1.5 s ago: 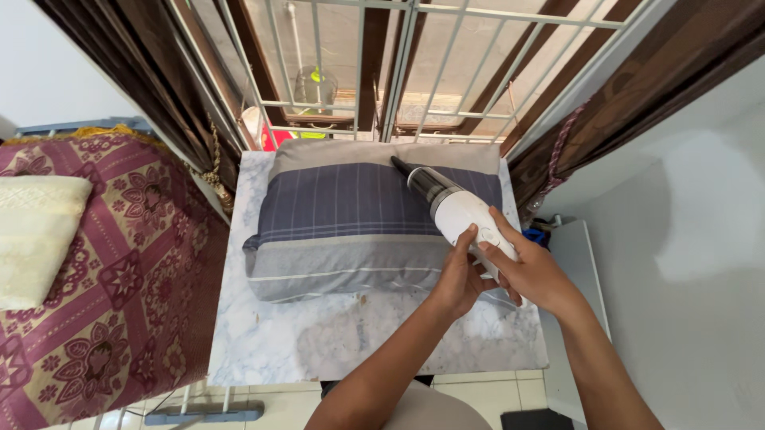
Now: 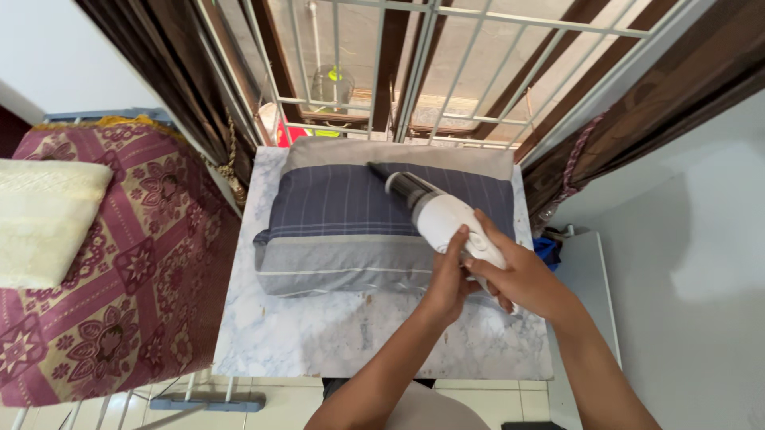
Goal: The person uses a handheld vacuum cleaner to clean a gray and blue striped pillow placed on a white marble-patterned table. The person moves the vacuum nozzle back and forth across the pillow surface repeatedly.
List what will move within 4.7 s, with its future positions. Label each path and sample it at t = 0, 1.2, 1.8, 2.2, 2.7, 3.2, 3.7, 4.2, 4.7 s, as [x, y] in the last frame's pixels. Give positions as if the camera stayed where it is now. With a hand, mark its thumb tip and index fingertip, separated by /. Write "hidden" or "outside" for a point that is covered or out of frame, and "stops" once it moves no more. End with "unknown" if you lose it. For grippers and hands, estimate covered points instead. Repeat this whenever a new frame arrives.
white handheld vacuum cleaner: [440, 219] [359, 225] [457, 217] [398, 210] [345, 206] [433, 200] [425, 185] [341, 162] [369, 170]
left hand: [461, 230]/[471, 233] [369, 234]/[395, 231] [475, 225]/[493, 236] [411, 221]/[433, 224] [359, 209]/[390, 219] [449, 207]/[467, 218] [439, 189]/[464, 206] [346, 161]/[380, 184] [385, 171]/[402, 182]
right hand: [472, 266]/[478, 213] [388, 263]/[389, 212] [484, 259]/[495, 213] [422, 247]/[429, 200] [371, 237]/[376, 192] [457, 235]/[472, 196] [446, 217]/[457, 178] [358, 186]/[371, 153] [389, 193]/[403, 162]

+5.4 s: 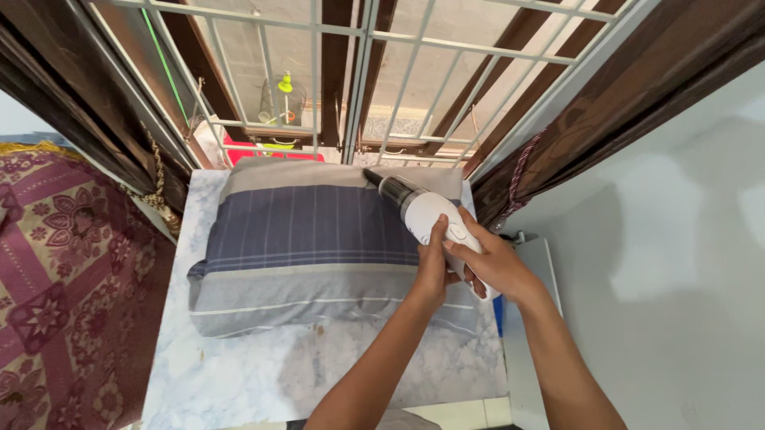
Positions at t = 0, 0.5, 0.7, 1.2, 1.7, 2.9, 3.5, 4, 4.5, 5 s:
white handheld vacuum cleaner: [427, 216] [409, 217] [376, 212] [269, 191] [242, 187] [383, 217] [329, 218] [274, 217] [378, 214] [399, 219]
left hand: [441, 219]/[458, 232] [424, 221]/[443, 229] [390, 214]/[416, 226] [277, 193]/[314, 206] [246, 188]/[280, 217] [391, 221]/[421, 232] [336, 222]/[370, 228] [277, 218]/[314, 224] [396, 215]/[412, 227] [408, 221]/[437, 241]
right hand: [448, 246]/[462, 208] [435, 251]/[441, 207] [400, 245]/[405, 200] [285, 216]/[300, 176] [249, 209]/[273, 174] [399, 251]/[414, 207] [349, 250]/[361, 204] [285, 241]/[300, 198] [402, 238]/[415, 205] [414, 249]/[429, 213]

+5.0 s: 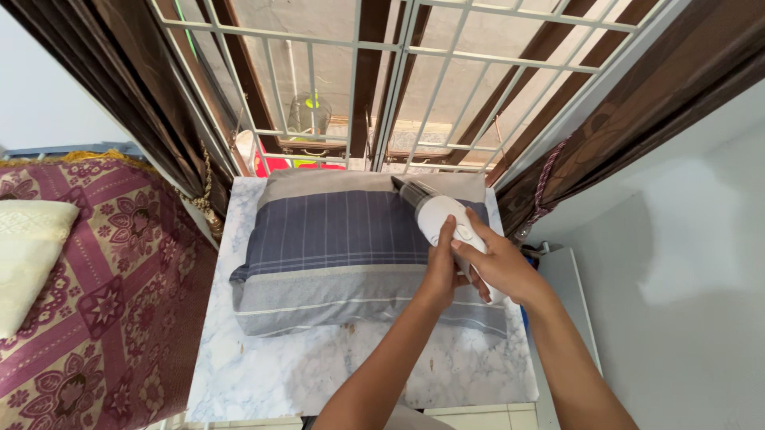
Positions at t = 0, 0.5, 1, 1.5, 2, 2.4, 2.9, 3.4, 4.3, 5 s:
white handheld vacuum cleaner: [439, 217] [340, 213] [347, 216] [441, 222] [373, 214] [353, 223] [463, 221] [407, 204] [327, 178] [302, 184]
left hand: [448, 219]/[474, 241] [348, 213]/[383, 225] [356, 219]/[382, 226] [455, 224]/[474, 239] [388, 216]/[409, 218] [365, 222]/[382, 228] [478, 221]/[497, 241] [418, 203]/[445, 218] [333, 180]/[370, 180] [308, 187]/[341, 187]
right hand: [455, 245]/[467, 213] [358, 237]/[368, 197] [367, 245]/[378, 201] [460, 263]/[474, 216] [410, 254]/[404, 201] [391, 261]/[385, 208] [488, 263]/[500, 216] [436, 242]/[438, 193] [353, 204]/[354, 159] [319, 208]/[324, 169]

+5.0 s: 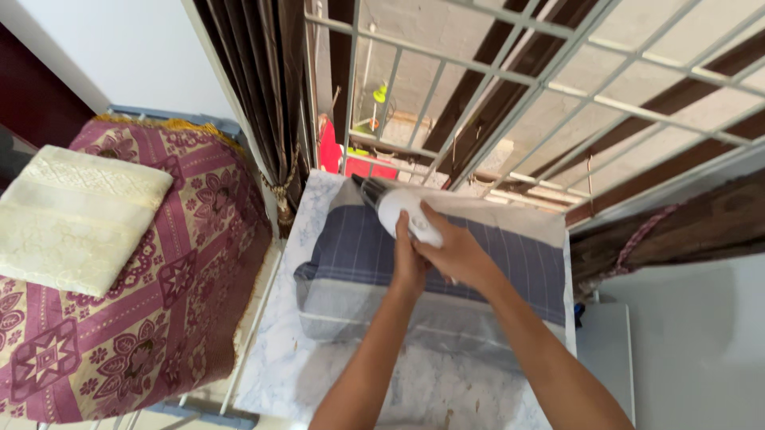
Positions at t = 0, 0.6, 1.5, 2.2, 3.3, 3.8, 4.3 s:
white handheld vacuum cleaner: [398, 211] [403, 241] [495, 246] [451, 247] [543, 271] [490, 251] [494, 249]
left hand: [403, 215]/[431, 218] [405, 252]/[428, 244] [508, 248]/[525, 263] [457, 250]/[477, 255] [528, 264]/[556, 279] [493, 257]/[479, 256] [507, 270]/[472, 256]
right hand: [418, 245]/[426, 201] [428, 285]/[430, 234] [523, 289]/[537, 248] [478, 296]/[489, 243] [570, 322]/[580, 279] [540, 298]/[534, 255] [555, 285]/[546, 250]

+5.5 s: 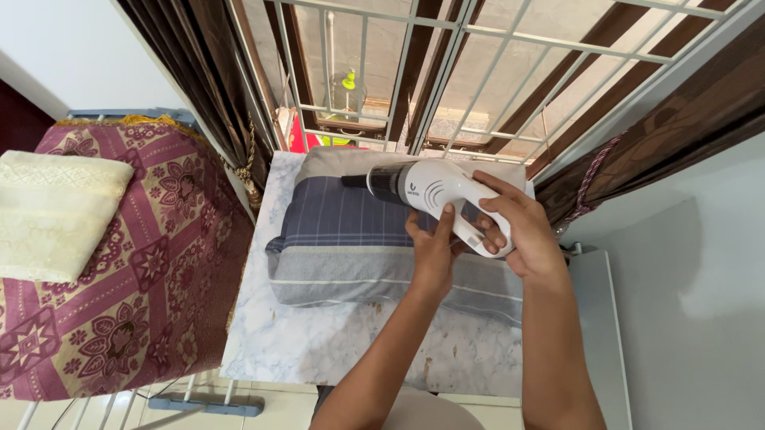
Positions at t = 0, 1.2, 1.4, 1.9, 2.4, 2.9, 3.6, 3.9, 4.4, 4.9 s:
white handheld vacuum cleaner: [428, 190] [419, 186] [406, 186] [460, 194] [423, 189] [452, 195] [455, 192] [410, 180] [370, 179] [436, 186]
left hand: [449, 207]/[415, 211] [429, 205]/[438, 195] [416, 205]/[420, 197] [467, 221]/[430, 207] [443, 226]/[402, 186] [468, 235]/[439, 189] [476, 228]/[438, 185] [434, 213]/[395, 178] [392, 203]/[350, 172] [453, 213]/[416, 174]
right hand: [486, 203]/[474, 178] [447, 211]/[444, 176] [434, 211]/[432, 178] [491, 224]/[495, 193] [445, 227]/[446, 189] [471, 226]/[475, 194] [470, 226]/[471, 190] [429, 213]/[427, 177] [390, 203]/[388, 174] [466, 212]/[468, 186]

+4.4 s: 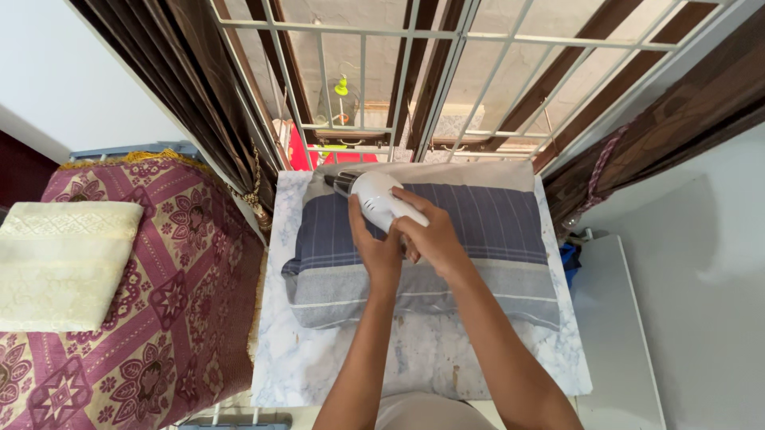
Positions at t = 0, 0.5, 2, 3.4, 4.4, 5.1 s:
white handheld vacuum cleaner: [375, 198] [442, 199] [434, 198] [475, 228] [394, 233] [467, 225]
left hand: [399, 219]/[354, 193] [462, 223]/[421, 189] [455, 226]/[410, 192] [503, 257]/[448, 218] [422, 260]/[368, 231] [495, 252]/[437, 218]
right hand: [398, 221]/[393, 192] [475, 223]/[474, 196] [447, 233]/[445, 195] [497, 264]/[498, 228] [418, 270]/[408, 231] [486, 264]/[481, 226]

